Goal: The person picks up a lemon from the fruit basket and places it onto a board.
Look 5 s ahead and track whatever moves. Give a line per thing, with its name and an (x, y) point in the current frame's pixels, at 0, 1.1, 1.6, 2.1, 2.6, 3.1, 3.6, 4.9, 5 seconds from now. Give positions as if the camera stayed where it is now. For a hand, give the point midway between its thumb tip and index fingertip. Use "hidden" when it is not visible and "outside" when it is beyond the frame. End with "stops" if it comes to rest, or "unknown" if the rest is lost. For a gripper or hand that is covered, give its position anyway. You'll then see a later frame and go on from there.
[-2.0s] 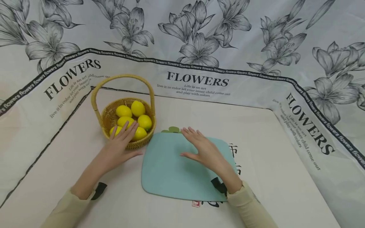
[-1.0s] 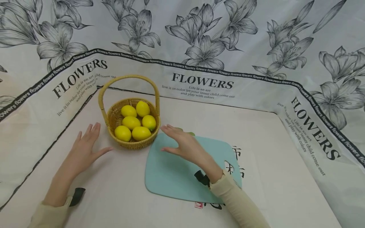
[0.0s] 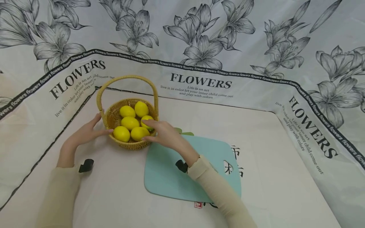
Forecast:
yellow lemon: (139, 134) (138, 134) (137, 134) (137, 132) (140, 125) (151, 127) (161, 130) (166, 141) (166, 141)
right hand: (148, 131) (142, 132) (142, 132) (141, 131) (144, 125) (155, 126) (165, 128) (169, 140) (169, 140)

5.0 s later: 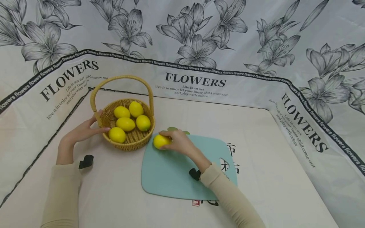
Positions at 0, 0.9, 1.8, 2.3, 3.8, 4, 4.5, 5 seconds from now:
right hand: (165, 140) (166, 138) (162, 130) (151, 127) (125, 132) (124, 133) stops

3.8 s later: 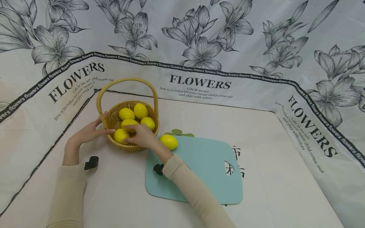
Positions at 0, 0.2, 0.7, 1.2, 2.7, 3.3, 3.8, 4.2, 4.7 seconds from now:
yellow lemon: (121, 136) (121, 136) (121, 135) (121, 134) (129, 127) (142, 126) (151, 129) (160, 132) (171, 135)
right hand: (129, 134) (128, 135) (127, 135) (126, 133) (135, 125) (148, 125) (157, 128) (165, 131) (176, 134)

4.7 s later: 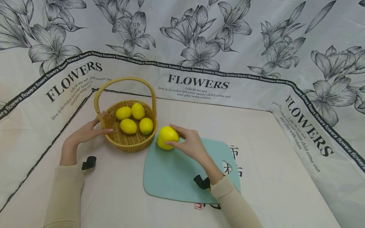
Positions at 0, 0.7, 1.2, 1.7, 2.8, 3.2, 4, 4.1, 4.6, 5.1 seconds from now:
yellow lemon: (169, 135) (183, 139) (188, 142) (187, 145) (186, 149) (185, 150) stops
right hand: (174, 134) (187, 138) (192, 141) (192, 143) (191, 147) (190, 147) (188, 147) (187, 146) (185, 142) (177, 134)

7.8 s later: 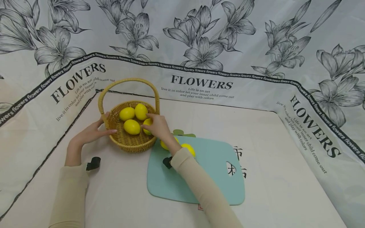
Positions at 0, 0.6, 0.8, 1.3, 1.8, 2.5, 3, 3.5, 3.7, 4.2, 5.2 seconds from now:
yellow lemon: (148, 127) (145, 126) (144, 126) (143, 126) (143, 125) (145, 124) (149, 124) (156, 127) (158, 128) (166, 131) (184, 137)
right hand: (150, 120) (148, 122) (148, 124) (148, 122) (148, 121) (149, 120) (153, 121) (159, 125) (162, 126) (170, 129) (189, 135)

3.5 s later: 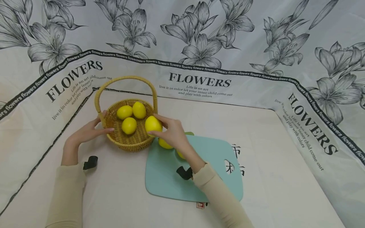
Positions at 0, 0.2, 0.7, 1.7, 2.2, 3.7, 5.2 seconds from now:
yellow lemon: (153, 126) (156, 127) (164, 130) (182, 136) (191, 136) (205, 146) (206, 149)
right hand: (157, 123) (160, 125) (168, 128) (187, 134) (196, 134) (210, 143) (210, 144)

